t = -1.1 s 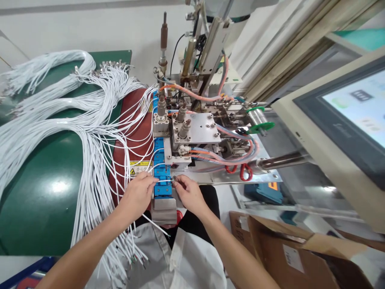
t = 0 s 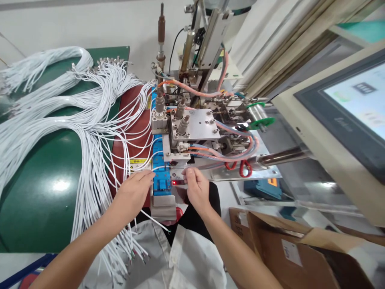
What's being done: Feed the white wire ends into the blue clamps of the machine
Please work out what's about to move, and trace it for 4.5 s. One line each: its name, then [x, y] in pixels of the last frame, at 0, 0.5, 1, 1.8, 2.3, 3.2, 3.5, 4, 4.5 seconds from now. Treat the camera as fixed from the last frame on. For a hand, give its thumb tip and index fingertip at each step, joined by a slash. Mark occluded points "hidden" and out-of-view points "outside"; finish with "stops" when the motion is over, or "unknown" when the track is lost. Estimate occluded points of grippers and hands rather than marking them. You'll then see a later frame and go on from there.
white cable: hidden [163, 206] [176, 190] [175, 188] [172, 184] [173, 191] [171, 186] [172, 185] [164, 179]
left hand: [150, 184]/[156, 177] [156, 207]/[157, 205] [174, 192]/[178, 182] [171, 192]/[177, 184] [171, 187]/[172, 188] [170, 197]/[175, 200] [168, 189]/[171, 189] [170, 188]/[173, 184] [154, 181]/[159, 183]
right hand: [189, 169]/[183, 177] [199, 181]/[188, 188] [190, 186]/[182, 187] [183, 186]/[181, 190] [179, 184]/[177, 185] [178, 193]/[179, 198] [177, 185]/[178, 193] [178, 185]/[176, 188] [177, 178]/[175, 183]

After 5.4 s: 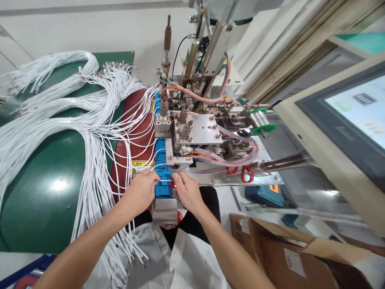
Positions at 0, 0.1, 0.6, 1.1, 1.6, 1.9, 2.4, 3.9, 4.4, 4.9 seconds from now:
white cable: [164, 181] [164, 181] [162, 176] [159, 164] stops
white cable: hidden hidden hidden [134, 209] [180, 193] [178, 188] stops
left hand: [152, 180]/[160, 183] [153, 181]/[161, 183] [153, 182]/[160, 179] [136, 224]/[133, 232] [178, 194]/[181, 194] [175, 190]/[180, 191] [172, 188]/[175, 189] [173, 188]/[177, 190] [174, 191]/[179, 194] [173, 189]/[177, 191]
right hand: [176, 175]/[177, 185] [175, 174]/[177, 187] [185, 171]/[183, 182] [197, 176]/[191, 188] [191, 197]/[187, 195] [187, 187]/[184, 188] [181, 184]/[182, 190] [185, 185]/[182, 187] [182, 187]/[180, 190] [183, 189]/[181, 190]

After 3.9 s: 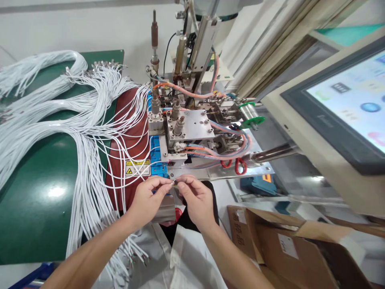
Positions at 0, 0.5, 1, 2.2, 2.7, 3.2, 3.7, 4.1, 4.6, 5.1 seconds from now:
red-handled scissors: [235, 164] [235, 164] [235, 164] [230, 165] [223, 199] [194, 193] stops
right hand: [180, 181]/[178, 183] [178, 184]/[176, 186] [179, 185]/[177, 187] [230, 162]/[238, 160] [218, 195]/[214, 184] [190, 200]/[184, 187] [190, 198]/[181, 186] [193, 199]/[181, 189] [189, 199]/[182, 186] [192, 196]/[182, 185]

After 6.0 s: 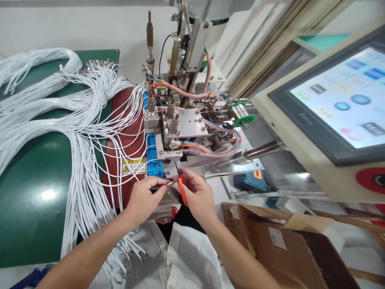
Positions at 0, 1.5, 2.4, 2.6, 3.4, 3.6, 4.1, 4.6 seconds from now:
left hand: [166, 185]/[169, 185] [167, 188]/[173, 192] [166, 185]/[170, 179] [167, 185]/[171, 186] [165, 183]/[167, 185] [169, 187]/[169, 187] [165, 188]/[170, 189] [167, 188]/[173, 182]

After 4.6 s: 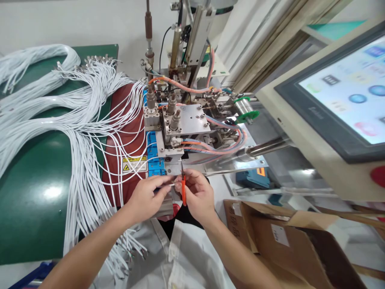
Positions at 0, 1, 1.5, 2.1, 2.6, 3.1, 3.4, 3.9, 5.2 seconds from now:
white cable: [171, 185] [165, 178] [162, 175] [164, 174] [165, 175] [165, 176] [165, 178] [161, 181] [162, 179]
red-handled scissors: [183, 186] [186, 185] [217, 180] [228, 170] [225, 164] [222, 161] [227, 161] stops
left hand: [168, 187]/[174, 180] [165, 181]/[167, 180] [165, 178]/[163, 174] [164, 177]/[165, 175] [162, 178]/[164, 176] [164, 178]/[166, 177] [163, 179]/[167, 181] [160, 184]/[163, 185] [160, 184]/[163, 180]
right hand: [176, 183]/[181, 173] [183, 189]/[174, 176] [212, 177]/[214, 170] [232, 165]/[233, 169] [231, 159]/[233, 161] [226, 163]/[226, 160] [199, 173]/[194, 169] [165, 179]/[164, 182] [168, 179]/[167, 180]

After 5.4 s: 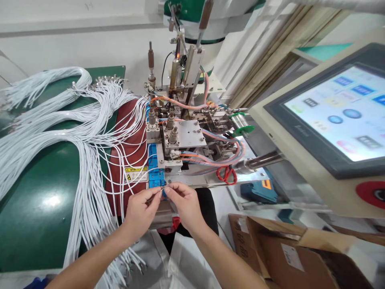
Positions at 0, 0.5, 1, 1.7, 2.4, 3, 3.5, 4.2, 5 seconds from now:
white cable: [161, 189] [160, 186] [159, 184] [159, 185] [160, 184] [160, 184] [152, 170] stops
left hand: [160, 193]/[164, 191] [153, 188]/[159, 188] [149, 185]/[155, 186] [148, 187]/[154, 187] [148, 190]/[158, 185] [147, 189]/[163, 184] unknown
right hand: [165, 188]/[165, 192] [171, 184]/[170, 189] [170, 184]/[168, 188] [169, 180]/[168, 183] [168, 179]/[169, 189] [169, 179]/[170, 188] [183, 179]/[182, 187] [177, 193]/[174, 196] [171, 190]/[167, 193]

